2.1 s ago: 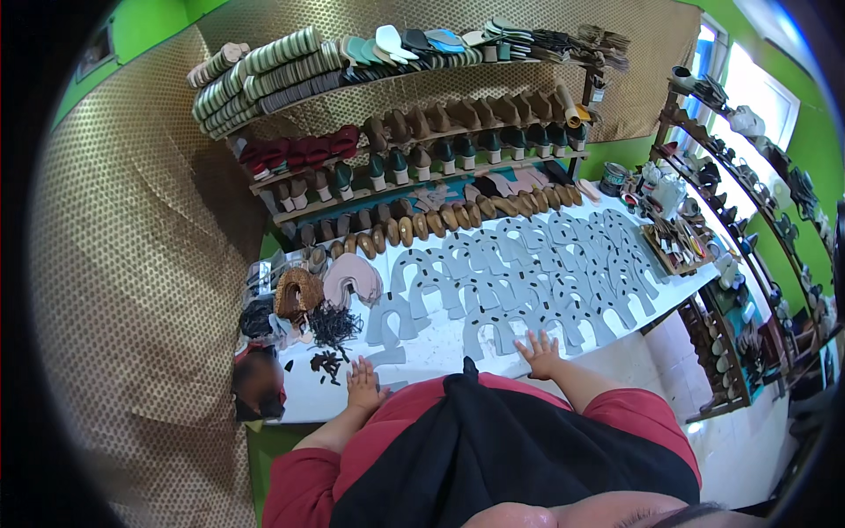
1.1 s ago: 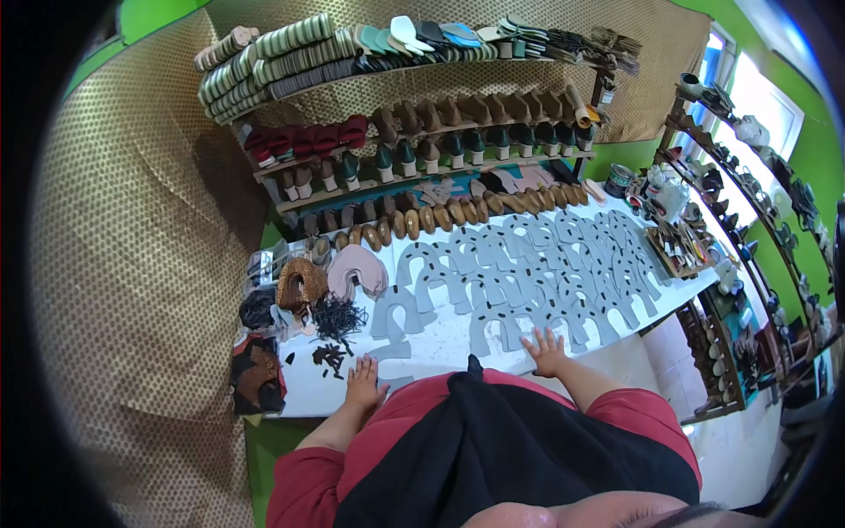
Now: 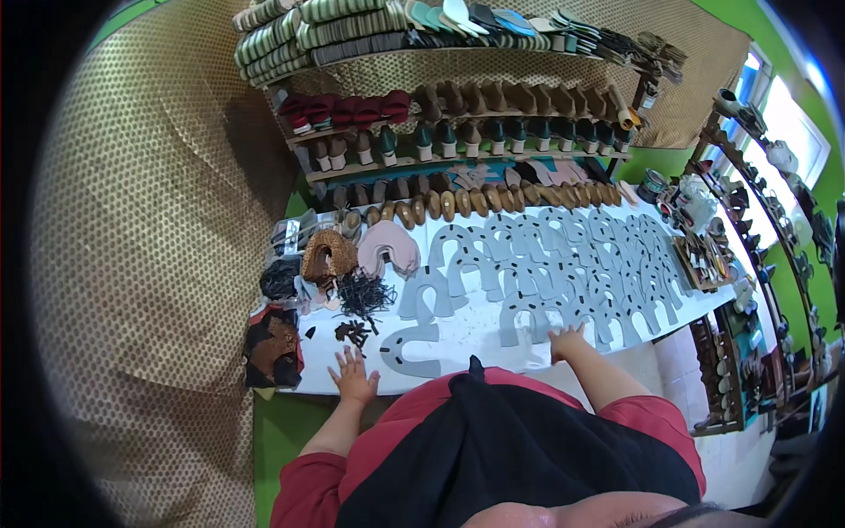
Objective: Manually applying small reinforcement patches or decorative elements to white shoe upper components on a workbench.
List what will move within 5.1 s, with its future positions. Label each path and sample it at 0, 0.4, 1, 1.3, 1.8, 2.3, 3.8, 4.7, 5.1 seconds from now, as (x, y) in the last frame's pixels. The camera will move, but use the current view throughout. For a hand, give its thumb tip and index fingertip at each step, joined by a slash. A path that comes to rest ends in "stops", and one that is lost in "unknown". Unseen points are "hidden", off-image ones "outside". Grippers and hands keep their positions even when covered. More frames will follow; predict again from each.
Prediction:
gray U-shaped shoe upper: (393, 351) (388, 348) (402, 344) (455, 308) (486, 289) hidden (480, 291) stops
gray U-shaped shoe upper: (425, 279) (425, 279) (425, 279) (425, 279) (425, 279) (425, 279) (402, 356) stops
small black patch: hidden hidden hidden hidden hidden hidden hidden (377, 339) (408, 334)
left hand: (377, 375)/(353, 350) (363, 386)/(329, 359) unknown
right hand: (554, 361)/(551, 341) (425, 353)/(419, 342) (420, 341)/(418, 338) (470, 318)/(462, 314) (498, 287)/(494, 283) (446, 286)/(449, 273) (400, 361)/(385, 341) (379, 340)/(378, 335) (414, 332)/(412, 328)

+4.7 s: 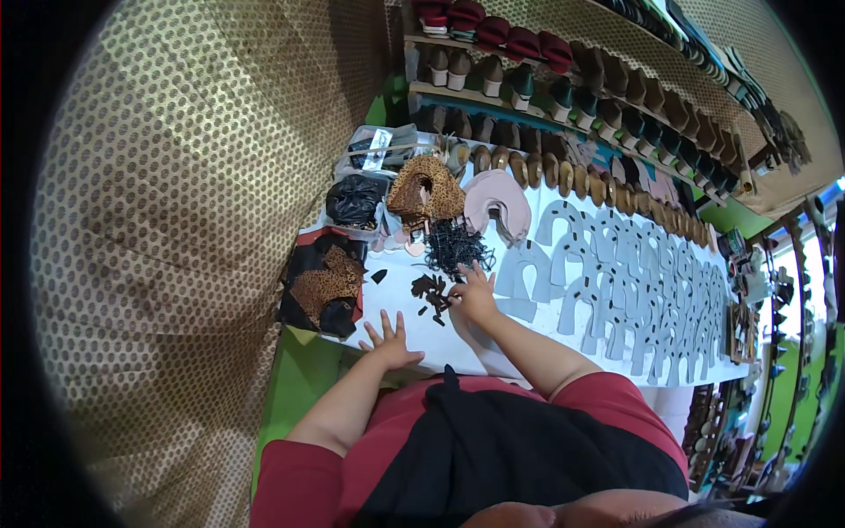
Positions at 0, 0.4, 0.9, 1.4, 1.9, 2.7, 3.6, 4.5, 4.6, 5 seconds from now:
gray U-shaped shoe upper: (463, 323) (463, 323) (463, 323) (463, 323) (474, 323) (476, 322) (488, 318) (489, 320) (485, 321) (483, 324)
small black patch: (450, 301) (489, 306) (491, 311) (500, 304) (492, 306) (497, 307) hidden hidden hidden (492, 308)
right hand: (452, 303)/(452, 296) (495, 307)/(494, 302) (493, 312)/(491, 309) (495, 320)/(491, 313) (491, 317)/(487, 315) (496, 330)/(489, 317) (497, 329)/(492, 316) (501, 316)/(498, 300) stops

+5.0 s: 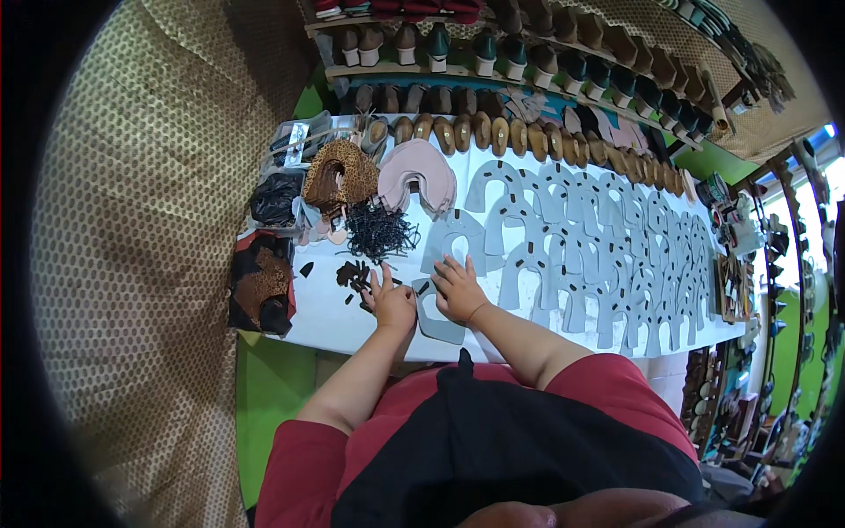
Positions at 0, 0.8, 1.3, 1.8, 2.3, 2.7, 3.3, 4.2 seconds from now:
gray U-shaped shoe upper: (424, 304) (428, 299) (422, 300) (420, 301) (424, 303) (396, 304) stops
small black patch: hidden hidden hidden hidden hidden hidden (378, 284) (424, 308)
left hand: (412, 296)/(411, 298) (413, 292)/(409, 293) (405, 296)/(401, 293) (400, 299)/(398, 275) (428, 322)/(422, 286) (349, 319)/(331, 284) (346, 320)/(336, 288) unknown
right hand: (440, 295)/(434, 277) (436, 300)/(429, 284) (437, 299)/(431, 281) (437, 297)/(431, 275) (439, 293)/(440, 268) (413, 293)/(412, 283) (384, 298)/(380, 293) (433, 315)/(436, 316)

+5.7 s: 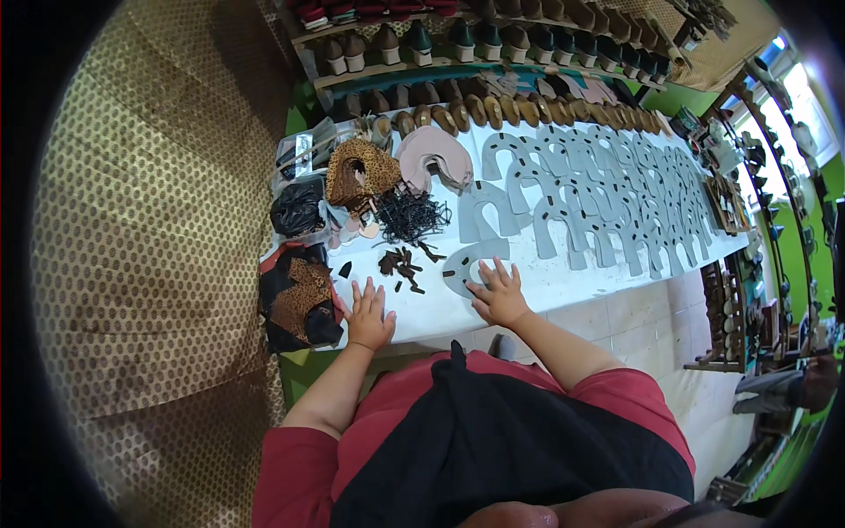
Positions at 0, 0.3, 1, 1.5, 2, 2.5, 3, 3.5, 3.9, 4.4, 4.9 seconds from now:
gray U-shaped shoe upper: (458, 271) (458, 271) (474, 260) (471, 260) (471, 263) (467, 263) (472, 264) (457, 272) stops
left hand: (394, 315)/(382, 289) (441, 299)/(432, 272) (464, 290)/(463, 285) (459, 286)/(459, 280) (452, 281)/(451, 283) (447, 267)/(446, 253) (459, 303)/(459, 264) (376, 330)/(354, 297) (390, 336)/(367, 305) (412, 327)/(362, 300) (412, 333)/(362, 301)
right hand: (476, 301)/(471, 284) (472, 306)/(466, 284) (475, 306)/(469, 289) (477, 308)/(473, 290) (477, 305)/(482, 280) (477, 304)/(481, 283) (474, 304)/(473, 277) (465, 292)/(457, 262) (463, 295)/(455, 266) (475, 303)/(459, 284) (471, 306)/(450, 279)

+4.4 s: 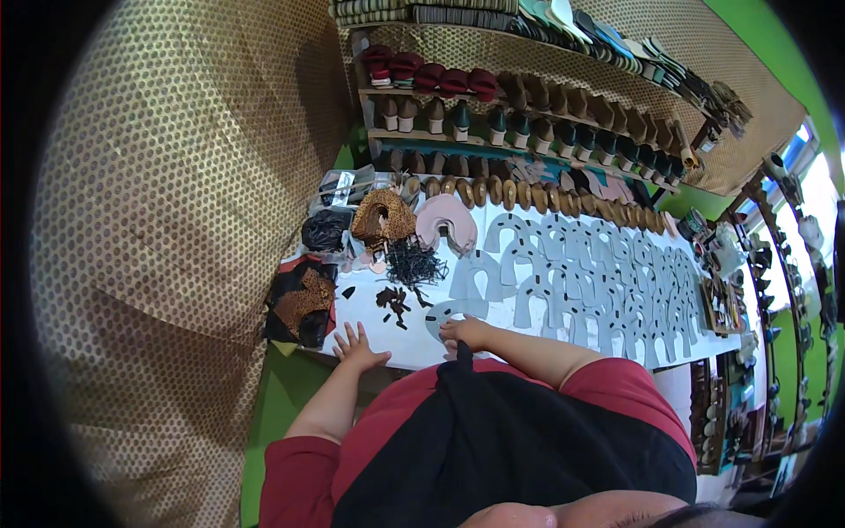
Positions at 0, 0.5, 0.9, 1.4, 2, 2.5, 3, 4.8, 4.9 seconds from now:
gray U-shaped shoe upper: (440, 318) (450, 308) (457, 302) (455, 301) (495, 286) (571, 262) (537, 286) (512, 277) (512, 277)
right hand: (451, 353)/(443, 334) (447, 354)/(436, 327) (442, 348)/(436, 317) (438, 340)/(429, 313) (458, 314)/(452, 305) (513, 300)/(505, 293) (511, 311)/(518, 285) (485, 272)/(488, 263) (482, 278)/(479, 271)

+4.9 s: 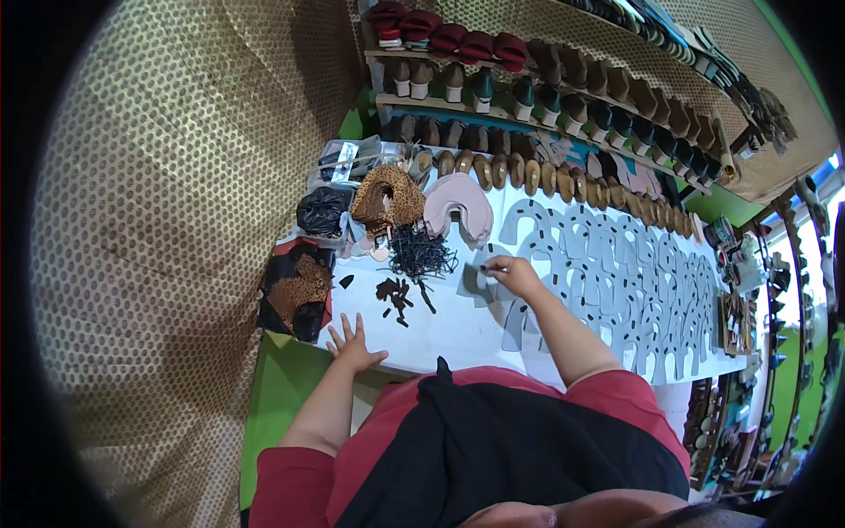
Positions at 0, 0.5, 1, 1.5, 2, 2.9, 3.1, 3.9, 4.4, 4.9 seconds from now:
gray U-shaped shoe upper: (486, 272) (476, 326) (455, 332) (455, 332) (455, 332) (455, 332) (454, 330) (468, 323) stops
small black patch: hidden (433, 305) (429, 304) (463, 311) (460, 314) (468, 319) stops
left hand: (388, 358)/(357, 314) (387, 357)/(355, 312) (386, 358)/(355, 312) (386, 358)/(355, 313) (385, 357)/(353, 313) (404, 349)/(389, 318) (444, 345)/(439, 320) (460, 324)/(459, 321) (463, 324)/(460, 318) (453, 323)/(454, 323)
right hand: (493, 274)/(490, 265) (473, 312)/(461, 305) (431, 311)/(433, 308) (468, 310)/(466, 307) (466, 316)/(464, 314) (476, 335)/(467, 320) (476, 335)/(465, 320) (478, 334)/(467, 321) (478, 335)/(476, 327) (475, 335)/(468, 311)

